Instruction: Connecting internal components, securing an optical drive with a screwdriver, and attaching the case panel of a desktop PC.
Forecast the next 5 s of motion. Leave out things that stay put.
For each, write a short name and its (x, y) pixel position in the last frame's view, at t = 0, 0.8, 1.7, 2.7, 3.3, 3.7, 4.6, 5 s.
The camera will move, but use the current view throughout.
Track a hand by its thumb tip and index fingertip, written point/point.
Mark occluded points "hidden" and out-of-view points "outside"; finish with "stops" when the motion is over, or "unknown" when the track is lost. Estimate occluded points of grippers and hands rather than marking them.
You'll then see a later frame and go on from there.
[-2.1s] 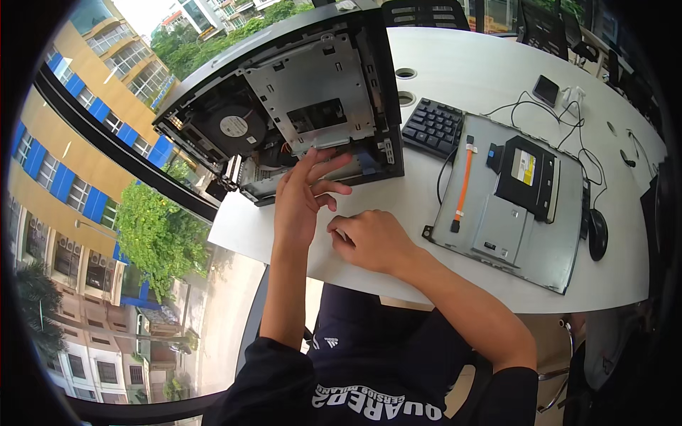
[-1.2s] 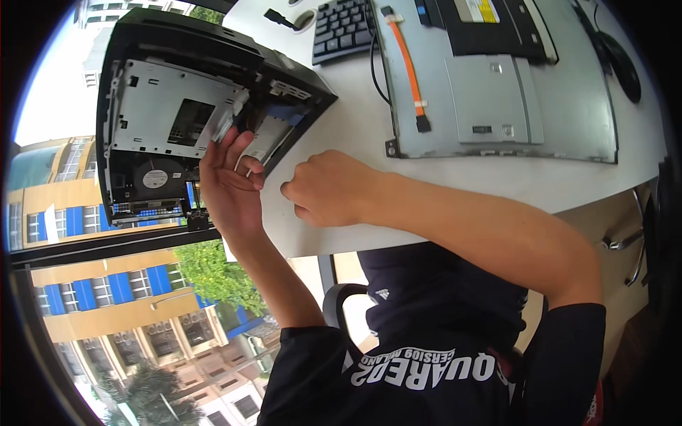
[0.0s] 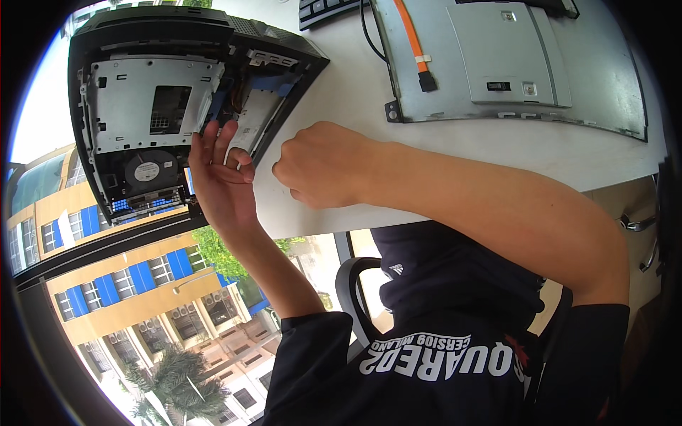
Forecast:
left hand: (188, 145)/(212, 126) (188, 147)/(214, 123) (190, 133)/(206, 110) (203, 113)/(226, 93) (195, 136)/(215, 114) (194, 114)/(209, 95) (218, 139)/(227, 111) (190, 138)/(202, 117)

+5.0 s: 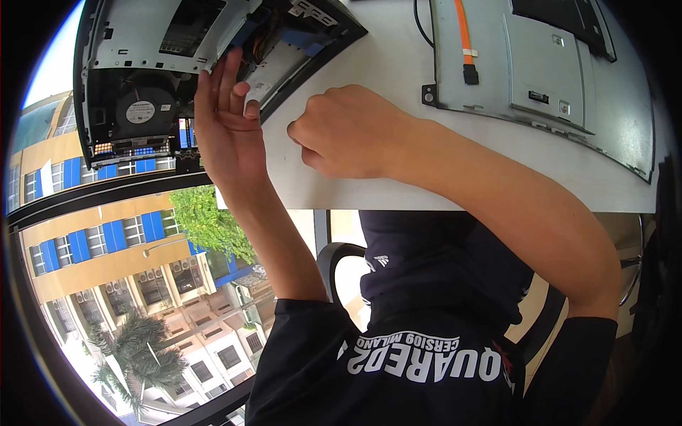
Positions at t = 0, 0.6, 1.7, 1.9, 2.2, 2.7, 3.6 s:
open black desktop PC case: (190, 55) (190, 55) (173, 58) (174, 56) stops
left hand: (198, 81)/(215, 62) (202, 77)/(220, 65) (127, 28)/(78, 53) (125, 27)/(78, 58) (125, 26)/(90, 48) (121, 26)/(92, 50) (127, 11)/(95, 54)
right hand: (315, 151)/(327, 144) (311, 147)/(320, 141) (325, 141)/(324, 137) (327, 143)/(324, 138) (326, 141)/(326, 137) (326, 140)/(323, 136) (306, 126)/(256, 70)

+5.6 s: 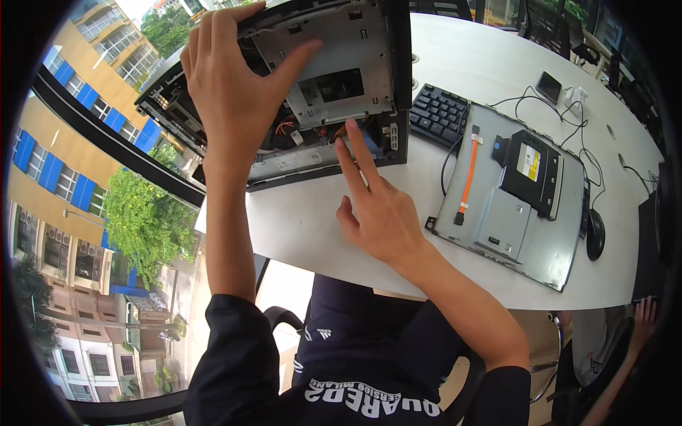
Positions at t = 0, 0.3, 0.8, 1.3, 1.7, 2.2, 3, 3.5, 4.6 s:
orange SATA cable: (470, 176) (470, 176) (470, 176) (470, 176) (470, 176) (470, 176) (470, 176) (456, 171) (431, 151)
left hand: (319, 44)/(267, 9) (316, 26)/(258, 14) (312, 25)/(254, 16) (315, 41)/(262, 11) (317, 52)/(264, 9) (316, 59)/(265, 6) (453, 161)/(448, 155) (457, 156)/(438, 153) (411, 144)/(400, 149)
right hand: (354, 203)/(344, 144) (352, 204)/(342, 145) (354, 202)/(350, 142) (357, 198)/(351, 138) (358, 203)/(341, 146) (349, 206)/(340, 150) (326, 215)/(325, 202) (334, 205)/(333, 191) (338, 224)/(332, 213)

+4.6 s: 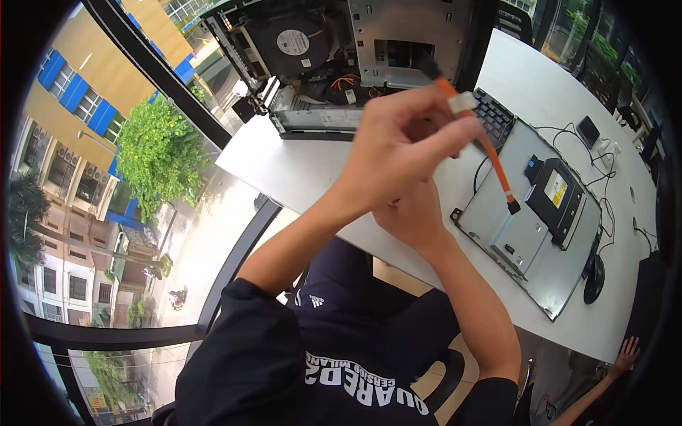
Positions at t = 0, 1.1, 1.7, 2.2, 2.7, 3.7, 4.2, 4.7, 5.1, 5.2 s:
open black desktop PC case: (346, 53) (346, 53) (346, 53) (346, 53) (346, 53) (364, 62) (368, 56) (367, 57) (353, 64) (344, 61)
orange SATA cable: (485, 142) (365, 179) (372, 188) (376, 173) (369, 167) (362, 158) (368, 164) (372, 164) (376, 164) (381, 165)
left hand: (469, 129)/(456, 133) (345, 172)/(359, 171) (336, 163)/(360, 135) (335, 168)/(343, 125) (300, 159)/(334, 123) (235, 33)/(248, 29) (253, 16)/(277, 19) (252, 11)/(272, 19) (245, 14)/(260, 13) (239, 16)/(255, 13)
right hand: (370, 191)/(368, 178) (360, 189)/(373, 177) (355, 194)/(370, 191) (361, 186)/(374, 183) (364, 183)/(372, 179) (356, 185)/(373, 178) (356, 184)/(374, 181) unknown

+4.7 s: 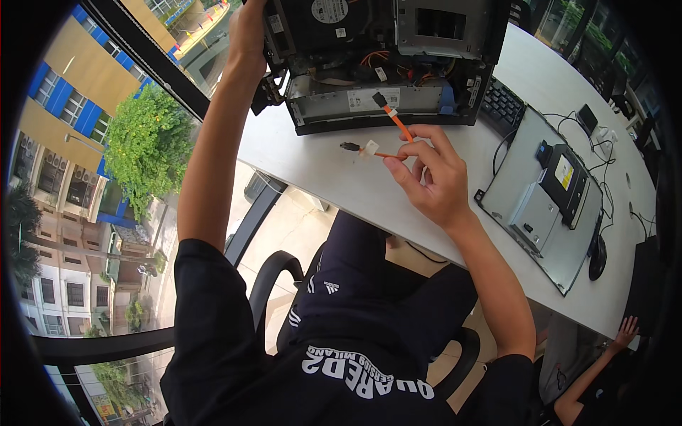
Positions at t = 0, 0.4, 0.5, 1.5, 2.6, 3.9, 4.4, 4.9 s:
open black desktop PC case: (384, 37) (366, 44) (358, 41) (383, 41) (391, 45) (318, 39) (316, 44) (313, 44)
orange SATA cable: (411, 146) (418, 147) (424, 148) (576, 211) (561, 201) hidden hidden hidden

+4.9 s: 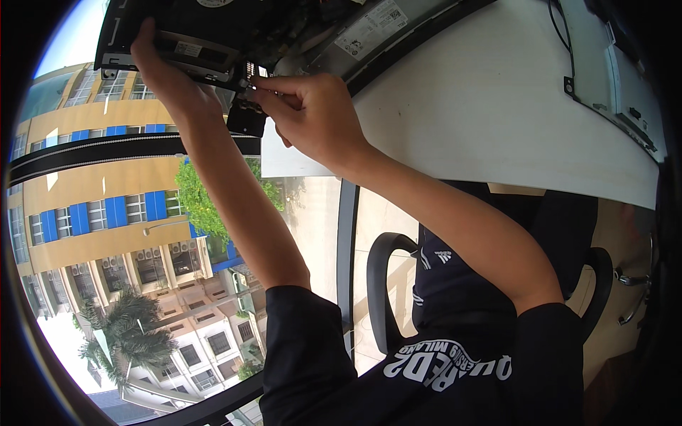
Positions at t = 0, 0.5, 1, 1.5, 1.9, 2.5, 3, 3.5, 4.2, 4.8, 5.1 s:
open black desktop PC case: (266, 23) (264, 23) (265, 23) (263, 25) (262, 26) (267, 26) (259, 25) (255, 21) stops
left hand: (141, 30)/(153, 13) (141, 31)/(153, 14) (138, 37)/(152, 17) (137, 40)/(148, 20) (135, 43)/(151, 19) (138, 44)/(153, 18) (132, 53)/(143, 26) (129, 47)/(144, 22) stops
right hand: (262, 101)/(254, 95) (259, 99)/(255, 94) (270, 95)/(259, 93) (272, 101)/(259, 97) (254, 106)/(258, 97) (259, 108)/(263, 98) (259, 115)/(266, 107) (256, 115)/(260, 107) (250, 109)/(258, 106) (251, 114)/(262, 108) (252, 112)/(254, 100)

